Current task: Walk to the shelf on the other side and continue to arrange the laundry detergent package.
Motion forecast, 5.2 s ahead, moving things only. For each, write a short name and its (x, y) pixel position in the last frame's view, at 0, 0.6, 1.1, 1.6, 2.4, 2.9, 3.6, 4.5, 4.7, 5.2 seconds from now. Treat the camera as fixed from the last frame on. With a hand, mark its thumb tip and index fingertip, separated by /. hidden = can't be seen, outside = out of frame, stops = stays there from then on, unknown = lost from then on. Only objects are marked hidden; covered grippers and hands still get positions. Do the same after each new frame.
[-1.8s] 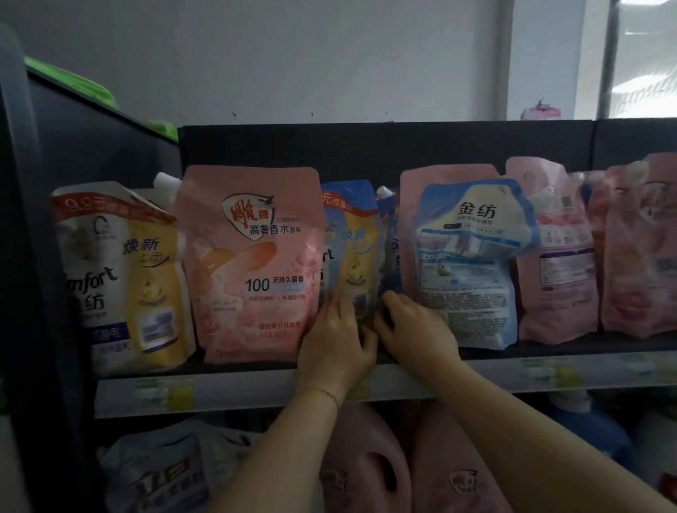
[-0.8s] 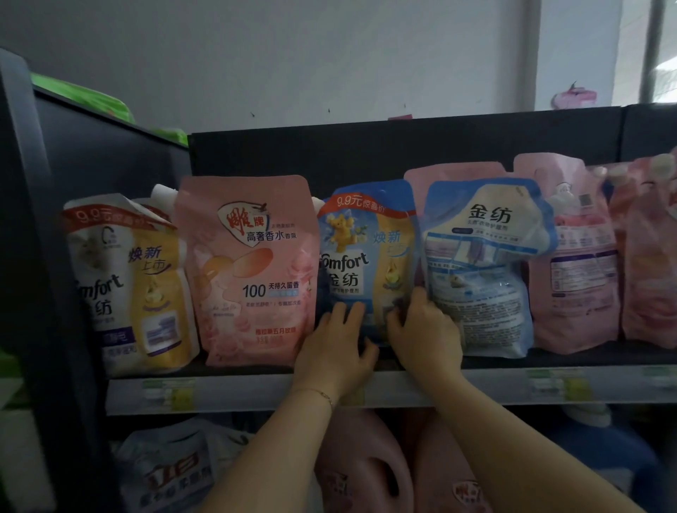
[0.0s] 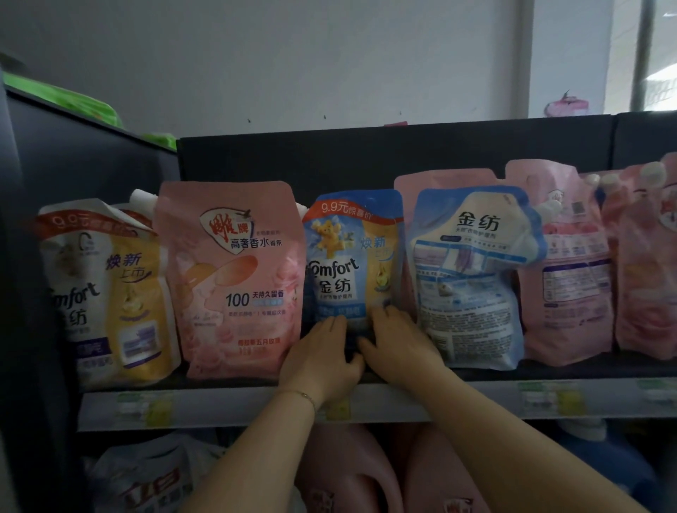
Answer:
blue Comfort softener pouch: (352, 262) (346, 258) (343, 261) (341, 263) (332, 263) (324, 263) (326, 267) (322, 273) stops
blue Comfort softener pouch: (469, 277) (469, 277) (469, 277) (469, 277) (469, 277) (469, 277) (469, 277) (479, 273) stops
pink detergent pouch: (407, 217) (407, 217) (407, 217) (407, 217) (407, 217) (407, 217) (407, 217) (433, 245) (434, 244) (441, 258)
left hand: (360, 345)/(352, 338) (354, 342)/(349, 286) (354, 343)/(341, 286) (352, 346)/(351, 302) (352, 346)/(342, 285) (353, 346)/(333, 283) (357, 354)/(344, 321) (408, 310)/(394, 293) (409, 295)/(399, 292) (393, 291)/(397, 306)
right hand: (358, 334)/(367, 315) (357, 330)/(351, 294) (352, 334)/(343, 289) (363, 323)/(366, 302) (353, 256)/(342, 280) (344, 259)/(330, 283) (367, 306)/(385, 320) (450, 367)/(434, 337) (454, 362)/(442, 335) (458, 345)/(437, 324)

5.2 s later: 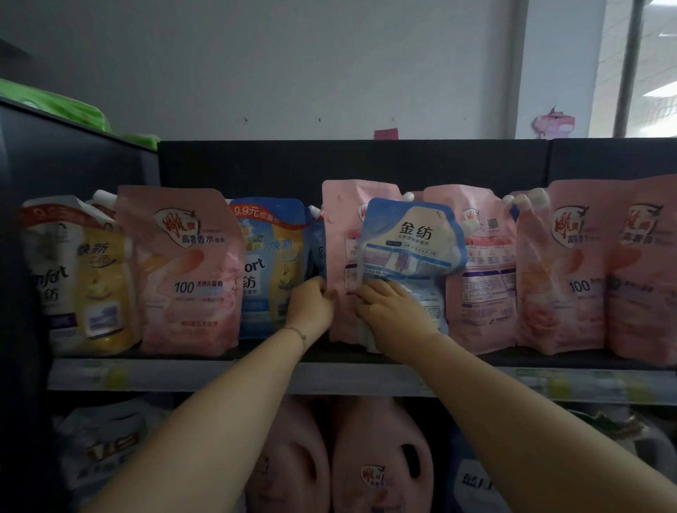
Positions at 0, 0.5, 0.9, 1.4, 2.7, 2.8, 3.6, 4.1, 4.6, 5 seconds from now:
blue Comfort softener pouch: (407, 274) (409, 276) (409, 277) (408, 276) (364, 283) (362, 280) (379, 271) (373, 264) stops
pink detergent pouch: (346, 259) (270, 262) (274, 263) (284, 262) (277, 264) stops
left hand: (328, 286)/(327, 299) (205, 282)/(212, 298) (290, 332)/(249, 271) (303, 330)/(290, 285) (390, 291)/(345, 274) (388, 291)/(348, 272) (381, 254)/(381, 258) (347, 284)/(354, 261) (349, 310)/(356, 259) (348, 292)/(349, 242)
right hand: (377, 335)/(363, 316) (353, 319)/(344, 305) (326, 333)/(329, 321) (374, 321)/(383, 320) (371, 370)/(371, 362) (377, 363)/(380, 353) (363, 350)/(369, 300) (355, 315)/(351, 277) (369, 316)/(359, 280) (380, 321)/(368, 259)

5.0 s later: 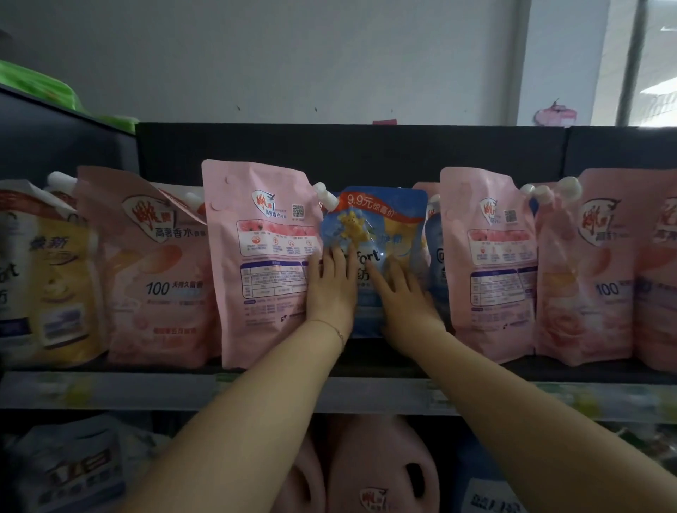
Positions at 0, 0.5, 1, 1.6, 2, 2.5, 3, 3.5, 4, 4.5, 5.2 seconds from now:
blue Comfort softener pouch: (437, 264) (437, 264) (444, 262) (457, 268) (467, 272) (418, 274) (377, 277) (372, 273) (367, 268) (373, 271) (368, 273)
pink detergent pouch: (490, 263) (490, 263) (497, 264) (525, 260) (521, 262) (500, 266) (492, 274) (492, 274) (492, 274) (494, 274) (484, 267)
left hand: (347, 294)/(349, 238) (354, 297)/(360, 244) (440, 328)/(440, 308) (446, 302)/(442, 284) (461, 286)/(456, 287) (392, 294)/(383, 308) (357, 286)/(344, 272) (388, 343)/(378, 259) (390, 327)/(372, 256) (421, 312)/(394, 287) (504, 334)/(457, 289)
right hand: (382, 326)/(370, 256) (367, 304)/(368, 273) (450, 315)/(446, 302) (497, 307)/(494, 303) (490, 311)/(485, 296) (417, 314)/(461, 274) (359, 319)/(410, 291) (375, 355)/(418, 269) (377, 335)/(402, 272) (426, 330)/(440, 333) (503, 312)/(531, 334)

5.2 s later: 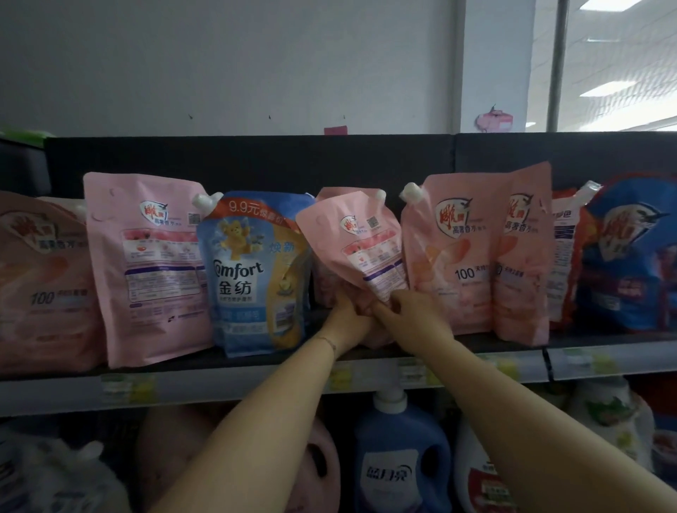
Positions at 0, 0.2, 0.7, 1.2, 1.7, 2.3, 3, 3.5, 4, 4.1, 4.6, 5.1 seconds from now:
pink detergent pouch: (362, 262) (356, 261) (342, 255) (369, 259) (366, 259) (362, 258) (364, 256) (361, 255) (362, 254) (362, 254) (357, 252) (358, 249)
left hand: (379, 321)/(347, 284) (372, 325)/(343, 280) (347, 302)/(322, 294) (383, 319)/(360, 287) (340, 310)/(334, 296) (352, 307)/(329, 294) (360, 307)/(317, 293) (352, 306)/(319, 293) (362, 303)/(349, 298) (358, 305)/(349, 301) (355, 313)/(334, 278) (352, 314)/(352, 296)
right hand: (370, 300)/(394, 318) (363, 306)/(383, 319) (359, 306)/(361, 309) (361, 303)/(373, 294) (356, 303)/(388, 300) (371, 312)/(374, 289) (372, 300)/(395, 269) (379, 301)/(400, 296) (376, 323)/(367, 309) (371, 320)/(356, 297) (355, 317)/(336, 279) (362, 315)/(336, 278)

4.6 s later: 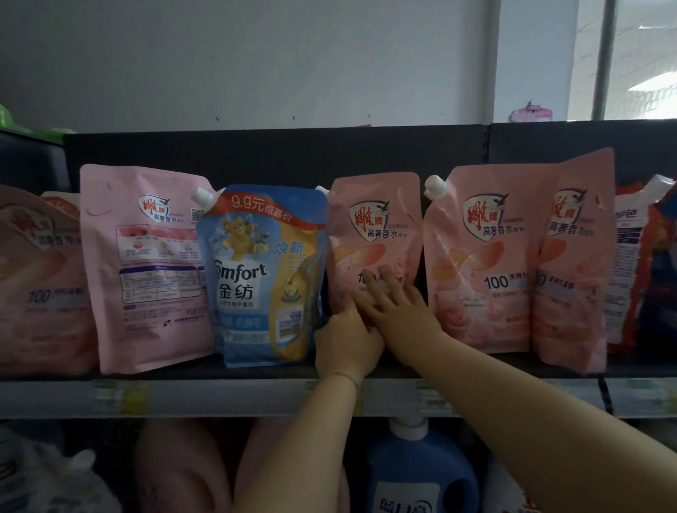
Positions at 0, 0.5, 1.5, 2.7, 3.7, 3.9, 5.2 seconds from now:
pink detergent pouch: (374, 254) (378, 250) (375, 253) (420, 244) stops
pink detergent pouch: (480, 258) (480, 258) (480, 258) (477, 257) (404, 259) (384, 257) (374, 255)
left hand: (370, 322)/(348, 282) (367, 323)/(368, 302) (367, 328)/(343, 270) (434, 330)/(427, 330) (355, 321)/(360, 321) (339, 323)/(338, 321) (367, 321)/(361, 315)
right hand: (370, 326)/(350, 283) (379, 324)/(351, 282) (376, 320)/(352, 299) (461, 335)/(476, 293) (462, 333)/(475, 287) (455, 332)/(455, 300) (401, 332)/(395, 317)

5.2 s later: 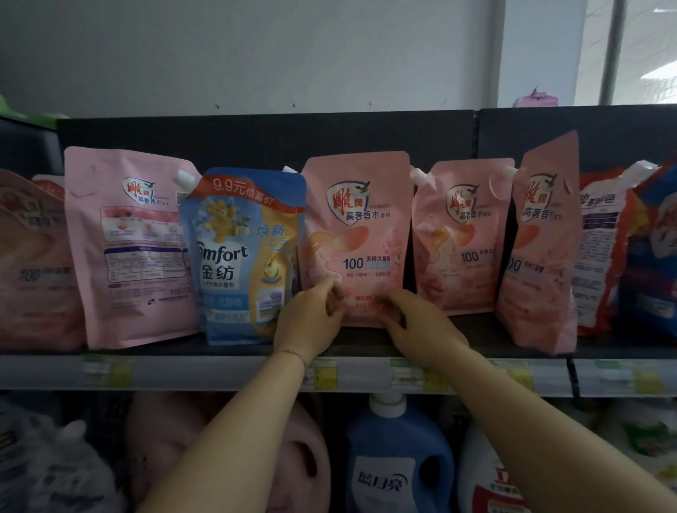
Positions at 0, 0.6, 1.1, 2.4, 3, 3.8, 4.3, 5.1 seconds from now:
pink detergent pouch: (460, 237) (460, 237) (460, 237) (467, 237) (458, 235) (464, 234) (488, 238) (484, 231)
left hand: (347, 303)/(341, 297) (369, 322)/(346, 294) (355, 299)/(343, 308) (441, 306)/(437, 286) (429, 315)/(430, 273) (441, 306)/(437, 274) (468, 324)/(471, 331) (504, 350)/(501, 325)
right hand: (378, 313)/(374, 299) (370, 325)/(373, 288) (388, 313)/(399, 324) (456, 305)/(453, 289) (443, 312)/(452, 282) (450, 299)/(436, 290) (510, 296)/(509, 298) (546, 279)/(543, 259)

